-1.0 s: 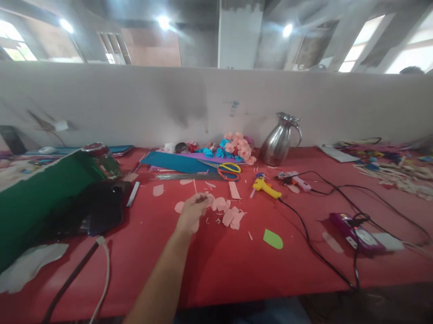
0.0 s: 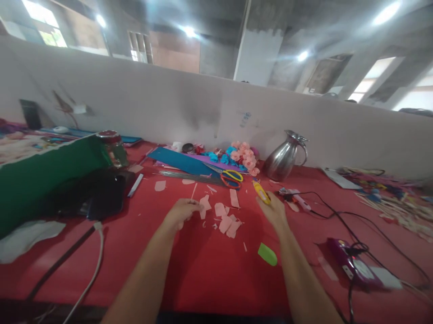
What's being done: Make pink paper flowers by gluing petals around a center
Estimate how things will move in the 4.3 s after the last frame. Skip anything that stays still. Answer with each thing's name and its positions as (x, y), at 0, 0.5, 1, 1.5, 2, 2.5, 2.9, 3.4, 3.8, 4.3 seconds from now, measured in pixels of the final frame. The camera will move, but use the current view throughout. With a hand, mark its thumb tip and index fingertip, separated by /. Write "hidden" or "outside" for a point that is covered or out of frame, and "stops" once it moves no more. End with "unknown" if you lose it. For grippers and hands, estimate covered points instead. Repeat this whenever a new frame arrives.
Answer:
yellow hot glue gun: (261, 193) (224, 214) (225, 215) (232, 209) (236, 204) stops
thin pink-tipped flower stem: (193, 194) (192, 196) (192, 197) (191, 196) (195, 197) (193, 195) (193, 199) (195, 202) (190, 207) (193, 202)
pink paper petal: (202, 212) (199, 216) (199, 217) (200, 214) (199, 211) (196, 208) (195, 213) (194, 218) (189, 219) (193, 214)
left hand: (204, 208)/(200, 209) (202, 211)/(200, 213) (201, 212)/(201, 214) (202, 211)/(200, 212) (204, 209)/(200, 209) (204, 208)/(199, 208) (204, 212)/(198, 213) (200, 221)/(195, 215) (193, 221)/(186, 222) (197, 218)/(191, 215)
right hand: (258, 198)/(259, 194) (221, 223)/(221, 227) (223, 223)/(222, 228) (229, 214)/(228, 220) (234, 210)/(233, 220) (235, 208)/(233, 220) (234, 209)/(233, 221) (233, 209)/(234, 222) (231, 211)/(229, 221) (231, 211)/(230, 219)

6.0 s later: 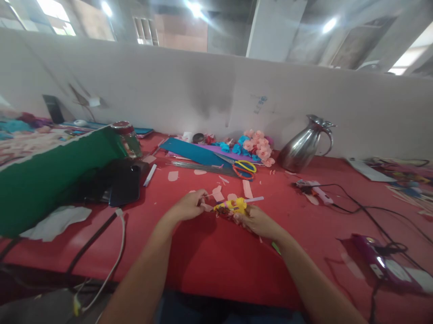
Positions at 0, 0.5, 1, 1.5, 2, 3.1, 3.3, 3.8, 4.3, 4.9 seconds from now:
yellow hot glue gun: (235, 207) (235, 206) (236, 205) (236, 204) (236, 204) (264, 188) (270, 191) (279, 194) stops
thin pink-tipped flower stem: (206, 198) (207, 197) (207, 197) (207, 197) (206, 196) (204, 185) (208, 179) (230, 185) (228, 169) (235, 179)
pink paper petal: (208, 208) (208, 208) (209, 208) (208, 208) (209, 208) (211, 200) (212, 193) (237, 195) (250, 178) (248, 180)
left hand: (207, 208)/(208, 203) (209, 208)/(207, 204) (209, 208)/(207, 205) (211, 208)/(207, 204) (213, 208)/(208, 203) (209, 200)/(205, 195) (212, 195)/(209, 190) (227, 196)/(232, 186) (230, 176)/(233, 176) (236, 187)/(232, 187)
right hand: (232, 214)/(233, 219) (231, 214)/(236, 220) (232, 214)/(237, 219) (232, 214)/(236, 218) (231, 213)/(236, 219) (262, 193)/(262, 189) (275, 199)/(277, 186) (232, 199)/(226, 199) (253, 177)/(248, 180) (251, 180)/(250, 182)

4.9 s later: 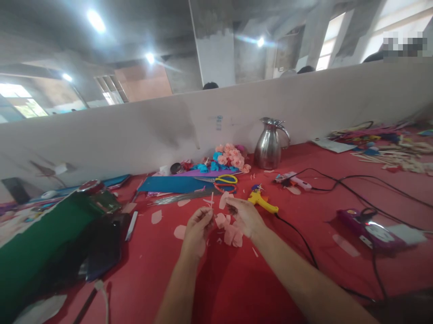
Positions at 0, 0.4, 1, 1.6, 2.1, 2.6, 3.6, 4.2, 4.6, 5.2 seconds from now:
thin pink-tipped flower stem: (212, 204) (217, 207) (214, 207) (218, 211) (218, 211) (211, 209) (210, 210) (209, 210) (209, 211) (220, 214)
pink paper petal: (224, 201) (222, 203) (223, 202) (220, 204) (220, 205) (209, 201) (208, 201) (206, 201) (207, 202) (221, 206)
left hand: (214, 212)/(211, 213) (218, 214)/(214, 212) (217, 214)/(213, 208) (220, 215)/(216, 208) (221, 216)/(219, 213) (212, 212)/(209, 210) (206, 211)/(207, 209) (206, 211)/(207, 209) (209, 212)/(207, 209) (222, 219)/(220, 215)
right hand: (226, 200)/(227, 201) (225, 202)/(225, 204) (225, 202)/(224, 205) (223, 204)/(222, 207) (222, 206)/(221, 209) (215, 220)/(214, 213) (213, 220)/(208, 222) (212, 220)/(208, 224) (212, 221)/(207, 224) (223, 204)/(223, 210)

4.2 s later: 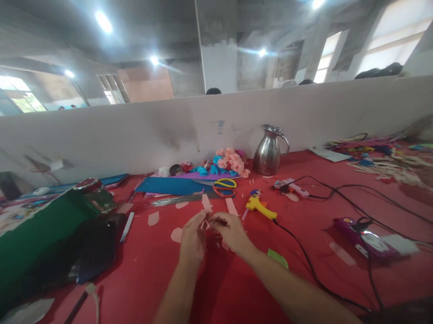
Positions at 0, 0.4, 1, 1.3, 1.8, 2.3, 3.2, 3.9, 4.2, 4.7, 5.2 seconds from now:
thin pink-tipped flower stem: (209, 213) (209, 214) (220, 218) (221, 219) (219, 223) (219, 229) (210, 218) stops
pink paper petal: (206, 203) (206, 205) (221, 209) (221, 210) (221, 213) (220, 214) (205, 207) (205, 207) (205, 207) stops
left hand: (205, 214)/(206, 212) (209, 215)/(207, 212) (222, 222)/(219, 219) (222, 222)/(220, 220) (219, 220)/(219, 221) (220, 221)/(220, 221) (209, 214)/(209, 213) (209, 215)/(210, 215) (209, 215)/(209, 216) (209, 216)/(209, 214) (205, 215)/(206, 213)
right hand: (211, 223)/(207, 227) (212, 224)/(206, 227) (224, 207)/(223, 214) (223, 208)/(222, 213) (220, 209)/(220, 214) (220, 210)/(219, 214) (212, 223)/(210, 228) stops

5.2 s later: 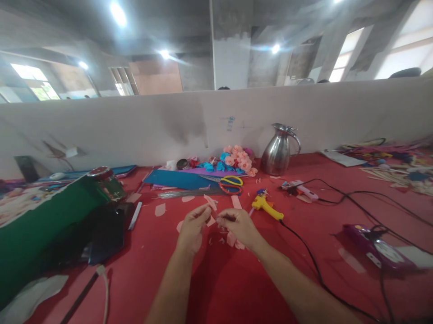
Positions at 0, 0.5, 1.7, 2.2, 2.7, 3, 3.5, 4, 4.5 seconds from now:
thin pink-tipped flower stem: (214, 213) (213, 214) (212, 215) (213, 215) (214, 212) (214, 212) (214, 210) (213, 208) (223, 213)
pink paper petal: (209, 202) (207, 203) (206, 204) (206, 205) (208, 202) (208, 202) (210, 201) (212, 198) (225, 206)
left hand: (213, 210)/(213, 207) (208, 209)/(205, 200) (213, 213)/(211, 213) (214, 213)/(211, 210) (216, 215)/(214, 211) (214, 212)/(213, 205) (212, 209)/(214, 206) (215, 210)/(215, 210) (225, 216)/(225, 217)
right hand: (217, 219)/(216, 222) (216, 222)/(215, 224) (215, 223)/(214, 227) (214, 222)/(214, 226) (214, 221)/(214, 224) (216, 219)/(214, 223) (216, 218)/(216, 221) (221, 212)/(221, 210) (228, 204)/(228, 208)

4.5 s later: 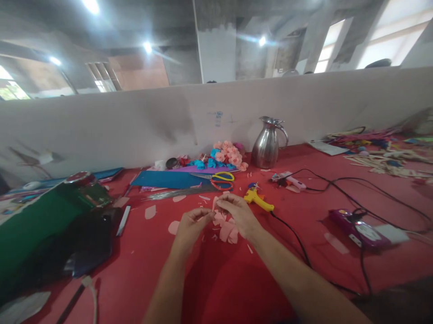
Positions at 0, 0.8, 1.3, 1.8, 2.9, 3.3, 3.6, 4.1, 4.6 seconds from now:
thin pink-tipped flower stem: (213, 211) (204, 208) (204, 210) (202, 215) (201, 219) (202, 218) (202, 216) (205, 215) (204, 210)
pink paper petal: (214, 203) (202, 199) (200, 200) (197, 204) (194, 210) (195, 210) (194, 206) (198, 205) (200, 202)
left hand: (215, 214)/(215, 215) (205, 210)/(206, 207) (191, 204)/(195, 194) (198, 209)/(198, 205) (178, 204)/(177, 202) (198, 213)/(196, 213) (186, 204)/(187, 202) (201, 208)/(201, 210) (196, 206)/(200, 208)
right hand: (218, 202)/(218, 205) (203, 220)/(201, 222) (205, 219)/(205, 222) (202, 222)/(204, 225) (201, 226)/(203, 231) (201, 226)/(204, 230) (201, 224)/(203, 227) (210, 221)/(204, 225) (204, 218)/(204, 221)

